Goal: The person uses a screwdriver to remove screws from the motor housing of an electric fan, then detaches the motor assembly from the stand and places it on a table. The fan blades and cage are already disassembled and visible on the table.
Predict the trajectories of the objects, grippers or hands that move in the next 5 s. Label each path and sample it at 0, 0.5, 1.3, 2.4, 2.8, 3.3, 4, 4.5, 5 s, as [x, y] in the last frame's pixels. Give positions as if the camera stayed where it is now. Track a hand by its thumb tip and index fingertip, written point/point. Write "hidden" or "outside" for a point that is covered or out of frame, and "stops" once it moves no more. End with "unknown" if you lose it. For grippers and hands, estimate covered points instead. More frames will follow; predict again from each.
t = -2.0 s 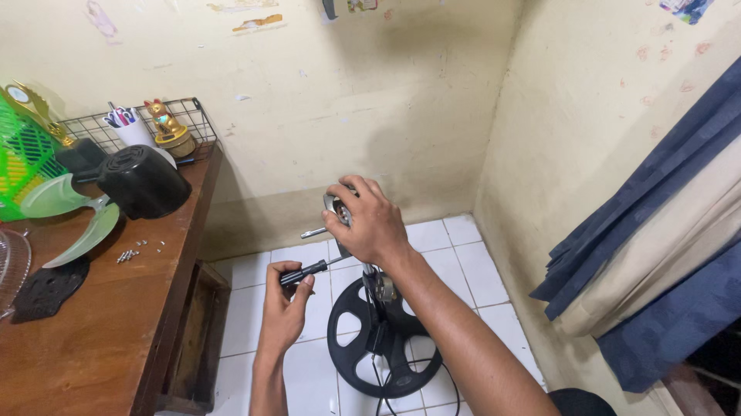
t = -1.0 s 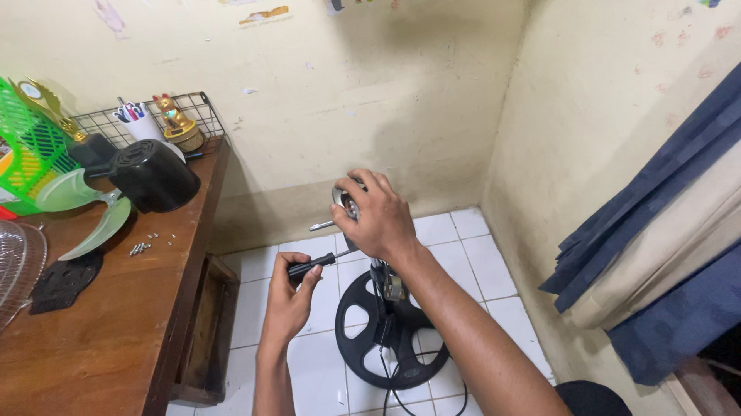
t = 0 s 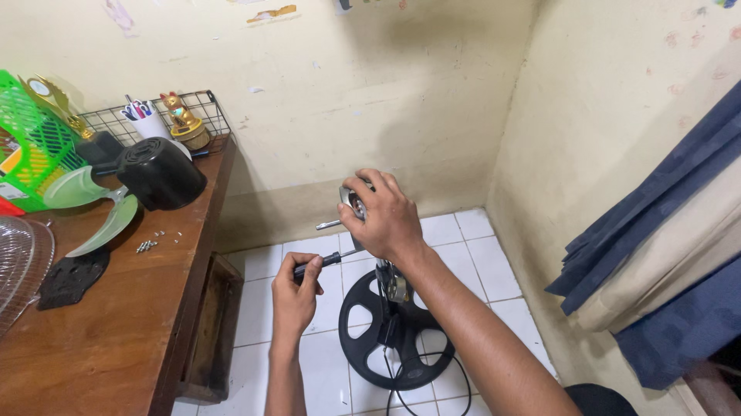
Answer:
left hand: [320, 258]/[319, 265] [320, 268]/[315, 263] [320, 262]/[316, 258] [321, 260]/[321, 271] [331, 271]/[318, 269] [329, 270]/[317, 269] [327, 266]/[317, 270] [331, 267]/[317, 268] [323, 264]/[318, 278]
right hand: [344, 208]/[348, 187] [343, 207]/[347, 186] [343, 207]/[347, 186] [345, 210]/[349, 187] [393, 214]/[401, 196] [392, 264]/[394, 239] [397, 251]/[390, 251] stops

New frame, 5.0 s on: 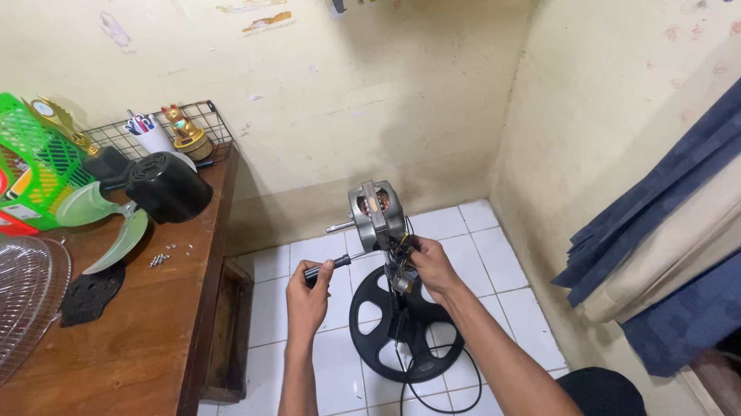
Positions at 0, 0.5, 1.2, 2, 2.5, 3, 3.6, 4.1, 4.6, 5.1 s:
left hand: [331, 262]/[327, 275] [327, 262]/[325, 261] [328, 267]/[324, 250] [327, 257]/[332, 270] [327, 258]/[327, 255] [330, 260]/[325, 245] [327, 255]/[330, 261] [331, 251]/[330, 262] [324, 256]/[314, 238] [325, 252]/[330, 271]

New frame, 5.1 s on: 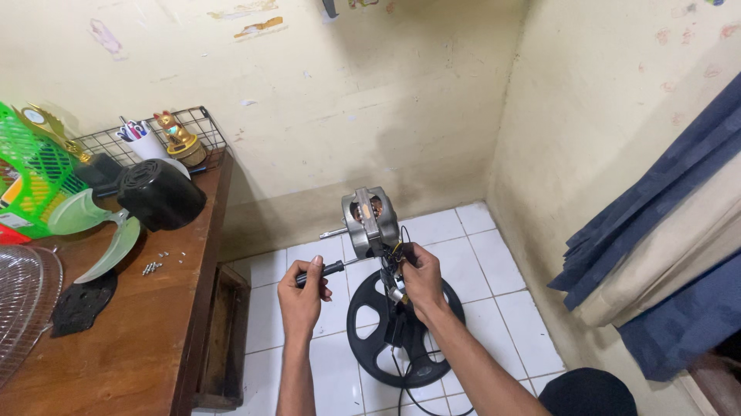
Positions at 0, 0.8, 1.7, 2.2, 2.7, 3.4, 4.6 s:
black-handled screwdriver: [331, 269] [334, 271] [338, 278] [339, 281] [337, 285] [373, 358] [369, 385]
left hand: [319, 258]/[324, 277] [322, 262]/[325, 279] [322, 273]/[332, 286] [325, 280]/[333, 290] [325, 292]/[330, 296] [400, 366]/[397, 350] [399, 371]/[398, 365]
right hand: [395, 256]/[391, 256] [399, 258]/[401, 249] [412, 259]/[414, 251] [422, 256]/[432, 256] [431, 270]/[432, 270] [414, 349]/[404, 346] [412, 373]/[404, 365]

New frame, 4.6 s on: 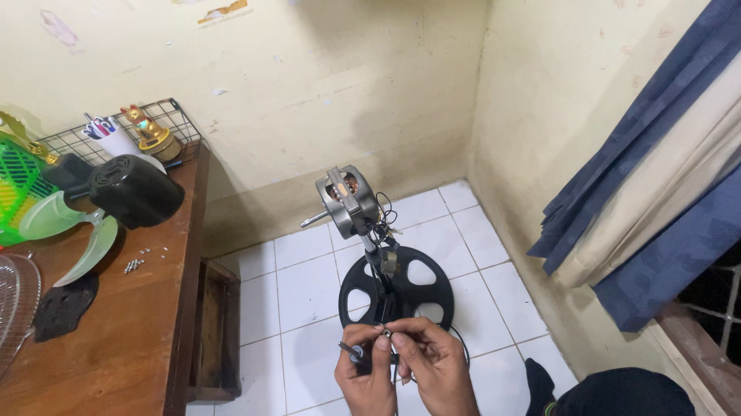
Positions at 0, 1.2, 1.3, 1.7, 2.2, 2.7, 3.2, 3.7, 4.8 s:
black-handled screwdriver: [355, 352] [355, 363] [352, 363] [350, 369] [351, 368] [350, 367] [364, 377] [360, 377] [353, 371]
small metal nut: [387, 334] [390, 338] [389, 338] [389, 345] [389, 346] [392, 351] [399, 352] [397, 355] [394, 357]
left hand: [384, 337]/[383, 332] [388, 343]/[389, 336] [384, 342]/[385, 335] [386, 351]/[383, 344] [389, 351]/[385, 345] [390, 357]/[387, 351] [398, 359]/[395, 349] [395, 358]/[394, 350] [385, 358]/[393, 354]
right hand: [396, 337]/[388, 331] [400, 339]/[392, 343] [399, 342]/[395, 336] [401, 352]/[398, 342] [401, 356]/[395, 347] [404, 355]/[401, 346] [406, 355]/[403, 355] [406, 355]/[398, 357] [402, 365]/[400, 354]

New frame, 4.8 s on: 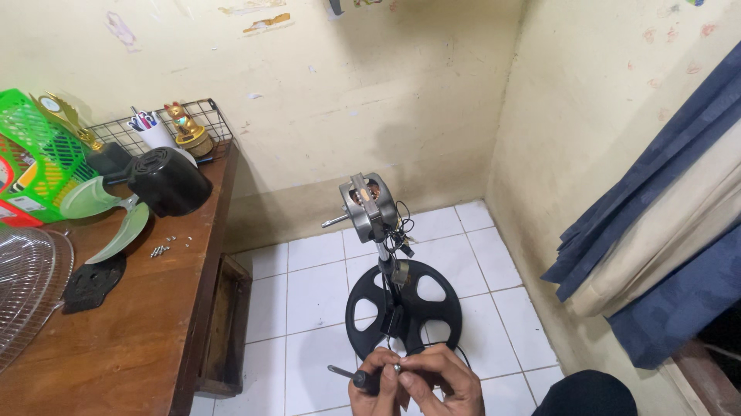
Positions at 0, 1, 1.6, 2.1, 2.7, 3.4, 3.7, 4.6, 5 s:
black-handled screwdriver: [357, 378] [363, 395] [367, 402] [356, 390] [348, 400] [338, 359] [325, 294] [345, 261] [345, 262]
left hand: [390, 368]/[397, 364] [403, 370]/[402, 366] [402, 374]/[408, 375] [394, 372]/[401, 377] [391, 369]/[399, 365] [366, 330]/[369, 328] [354, 274]/[354, 266] [368, 244]/[372, 245] [368, 245]/[372, 247]
right hand: [406, 376]/[405, 364] [411, 369]/[414, 356] [410, 383]/[411, 363] [406, 380]/[404, 359] [405, 363]/[404, 357] [394, 340]/[385, 334] [394, 281]/[385, 265] [377, 266]/[394, 234] [378, 272]/[387, 238]

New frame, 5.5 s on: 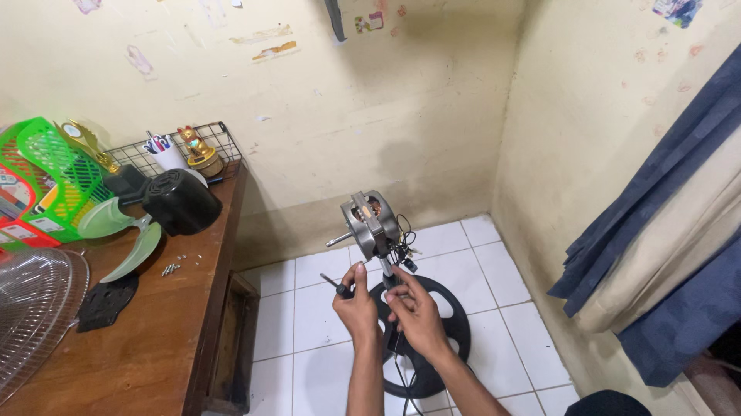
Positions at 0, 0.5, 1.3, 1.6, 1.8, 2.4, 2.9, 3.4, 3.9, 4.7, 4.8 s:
black-handled screwdriver: [340, 289] [373, 388] [371, 387] [361, 388] [362, 384] [363, 393] [369, 409] [373, 414] [367, 411] [361, 414] [361, 415]
silver screw: hidden [400, 342] [431, 366] [421, 372] [425, 375] [421, 374] [423, 374] [420, 376] stops
left hand: [359, 264]/[361, 264] [397, 350]/[397, 346] [403, 369]/[411, 362] [392, 367]/[404, 357] [389, 367]/[402, 359] [399, 375]/[409, 364] [415, 381]/[414, 368] [416, 380]/[416, 368] [415, 377]/[410, 362] [407, 382]/[401, 362] [399, 380]/[401, 362]
right hand: [390, 301]/[394, 271] [410, 341]/[401, 332] [435, 376]/[433, 360] [431, 375]/[425, 368] [433, 380]/[431, 369] [432, 382]/[433, 369] [431, 378]/[432, 370] [426, 374]/[430, 374] [426, 369]/[428, 375] [422, 381]/[419, 381] [423, 380]/[416, 382]

